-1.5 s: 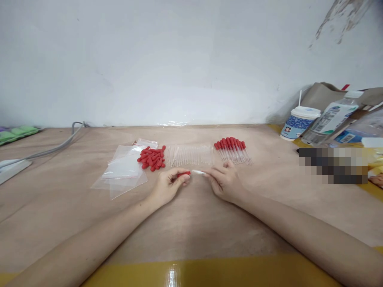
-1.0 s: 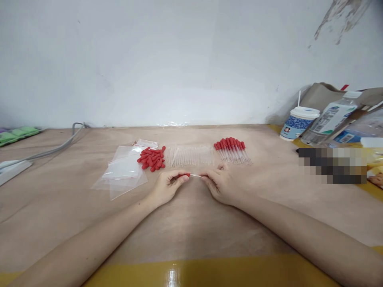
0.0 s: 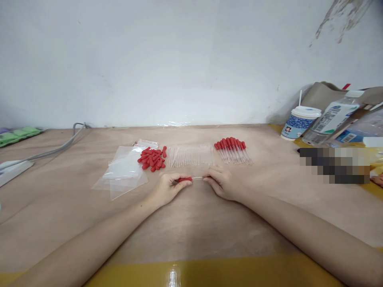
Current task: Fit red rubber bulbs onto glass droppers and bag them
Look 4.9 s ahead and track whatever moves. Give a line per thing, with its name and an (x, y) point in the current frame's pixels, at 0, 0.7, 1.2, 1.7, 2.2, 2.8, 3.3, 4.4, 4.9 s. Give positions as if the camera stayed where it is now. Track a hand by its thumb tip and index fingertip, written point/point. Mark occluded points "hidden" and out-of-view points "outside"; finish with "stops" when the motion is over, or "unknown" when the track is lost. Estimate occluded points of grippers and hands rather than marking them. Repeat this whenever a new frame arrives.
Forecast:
red rubber bulb: (186, 180) (186, 183) (213, 142) (242, 144) stops
clear glass dropper tube: (202, 178) (201, 182) (221, 152) (248, 154) stops
red rubber bulb: (164, 155) (164, 155) (164, 155) (164, 155) (164, 155) (164, 155) (164, 155) (182, 168) (186, 178)
clear glass dropper tube: hidden hidden hidden hidden hidden hidden (211, 155) (208, 168) (202, 177)
right hand: (206, 177)/(204, 181) (200, 181)/(198, 185) (225, 152)/(226, 157) (243, 148)/(245, 152) (244, 149)/(247, 153) (219, 154)/(221, 159) (215, 153)/(216, 154) (214, 171)/(209, 171) (208, 180)/(203, 180)

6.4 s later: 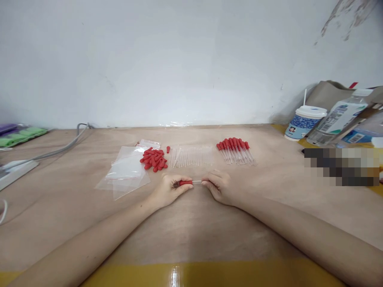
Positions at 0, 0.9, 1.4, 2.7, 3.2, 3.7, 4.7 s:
red rubber bulb: (186, 183) (217, 139) (234, 143) hidden hidden hidden hidden
clear glass dropper tube: (202, 182) (226, 150) (239, 153) hidden hidden hidden hidden
red rubber bulb: (168, 149) (168, 149) (168, 149) (168, 150) (174, 156) (183, 176) (185, 182)
clear glass dropper tube: hidden hidden hidden (201, 170) (205, 167) (202, 173) (201, 181)
left hand: (192, 186)/(194, 183) (187, 181)/(188, 170) (187, 182)/(190, 179) (171, 147)/(165, 148) (177, 158)/(177, 149) (187, 177)/(182, 175) (191, 184)/(192, 184)
right hand: (205, 182)/(202, 185) (225, 150)/(226, 156) (232, 148)/(235, 156) (211, 174)/(204, 169) (214, 173)/(206, 168) (207, 175)/(203, 176) (205, 180)/(201, 182)

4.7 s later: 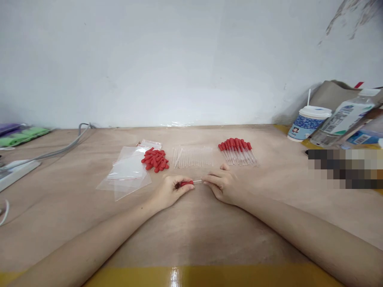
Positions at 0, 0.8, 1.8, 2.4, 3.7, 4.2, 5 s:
red rubber bulb: (187, 183) (186, 185) (217, 147) (213, 146) stops
clear glass dropper tube: (203, 182) (202, 184) (221, 157) hidden (217, 157) stops
clear glass dropper tube: hidden hidden hidden (211, 157) (211, 172) (208, 175) (205, 183)
right hand: (207, 181)/(203, 183) (202, 184)/(202, 188) (219, 150)/(223, 155) (214, 154)/(216, 156) (217, 173)/(212, 174) (213, 178)/(208, 177) (208, 184)/(202, 185)

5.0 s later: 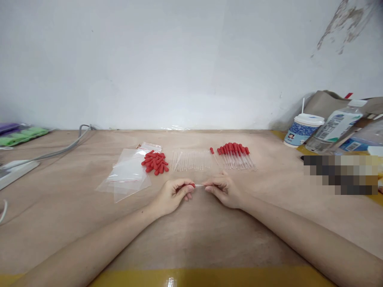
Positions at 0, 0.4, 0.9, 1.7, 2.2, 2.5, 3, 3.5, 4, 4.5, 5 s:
red rubber bulb: (190, 186) (191, 189) (189, 185) (189, 188) (216, 147) (217, 150) (214, 151) stops
clear glass dropper tube: (204, 186) (205, 187) (205, 184) (204, 188) (223, 158) (221, 160) (220, 161) stops
red rubber bulb: hidden hidden hidden hidden hidden hidden hidden hidden (149, 163) (179, 175) (187, 182)
clear glass dropper tube: hidden hidden hidden hidden hidden hidden (210, 161) (214, 160) (209, 172) (209, 173) (204, 182)
left hand: (193, 186)/(195, 190) (195, 191)/(197, 193) (193, 188)/(195, 188) (193, 191)/(196, 188) (188, 187)/(193, 179) (189, 187)/(195, 185) (190, 187)/(196, 184) (161, 161)/(156, 162) (158, 162)/(152, 161) (183, 176)/(180, 167) (193, 184)/(194, 182)
right hand: (206, 188)/(201, 188) (210, 186)/(205, 188) (212, 184)/(207, 187) (204, 187)/(203, 191) (221, 159)/(224, 165) (216, 152)/(222, 159) (213, 157)/(215, 157) (214, 161)/(214, 161) (216, 178)/(208, 171) (216, 178)/(210, 177) (209, 184)/(204, 185)

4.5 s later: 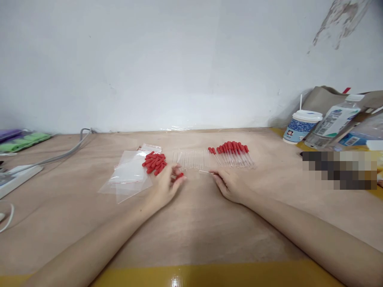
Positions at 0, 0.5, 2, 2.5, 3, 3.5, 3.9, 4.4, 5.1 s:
red rubber bulb: (179, 175) (188, 182) (188, 186) (211, 151) (216, 149) stops
clear glass dropper tube: (209, 172) (204, 182) (203, 186) (220, 161) (221, 159) hidden hidden hidden (220, 160)
red rubber bulb: hidden hidden hidden hidden hidden hidden (156, 168) (164, 167) (183, 178)
clear glass dropper tube: hidden hidden hidden hidden hidden hidden (211, 155) (214, 171) (206, 174)
left hand: (183, 176)/(180, 167) (193, 184)/(194, 182) (194, 190)/(196, 185) (190, 185)/(191, 175) (190, 186)/(192, 184) (190, 185)/(192, 184) (165, 170)/(160, 169) (168, 167)/(170, 167) (190, 179)/(183, 179)
right hand: (215, 177)/(209, 176) (209, 183)/(204, 184) (204, 185)/(203, 189) (220, 164)/(221, 170) (217, 154)/(222, 157) unknown

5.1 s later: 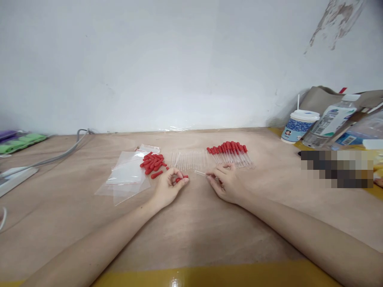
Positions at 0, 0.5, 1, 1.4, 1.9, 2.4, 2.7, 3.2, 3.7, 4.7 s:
red rubber bulb: (182, 179) (185, 178) (190, 188) (188, 182) (188, 185) (189, 188) (194, 175) (219, 148) stops
clear glass dropper tube: (205, 175) (201, 180) (203, 185) (204, 181) (203, 184) (203, 186) (209, 179) (223, 158) stops
red rubber bulb: (168, 168) (168, 168) (168, 168) (168, 168) (168, 168) (168, 168) (168, 168) (168, 168) (168, 168) (179, 172)
clear glass dropper tube: hidden hidden hidden hidden hidden hidden hidden hidden (208, 159) (214, 167)
left hand: (188, 180)/(182, 179) (190, 181)/(189, 178) (193, 190)/(195, 190) (193, 186)/(194, 182) (193, 189)/(194, 187) (194, 191)/(195, 188) (191, 187)/(192, 176) (191, 186)/(192, 182) (191, 187)/(193, 184) (174, 177)/(178, 172)
right hand: (211, 177)/(207, 176) (205, 185)/(201, 183) (207, 184)/(201, 185) (208, 182)/(205, 182) (206, 183)/(204, 187) (203, 186)/(204, 191) (211, 179)/(210, 183) (222, 153)/(224, 159) (211, 155)/(214, 157) (219, 174)/(213, 169)

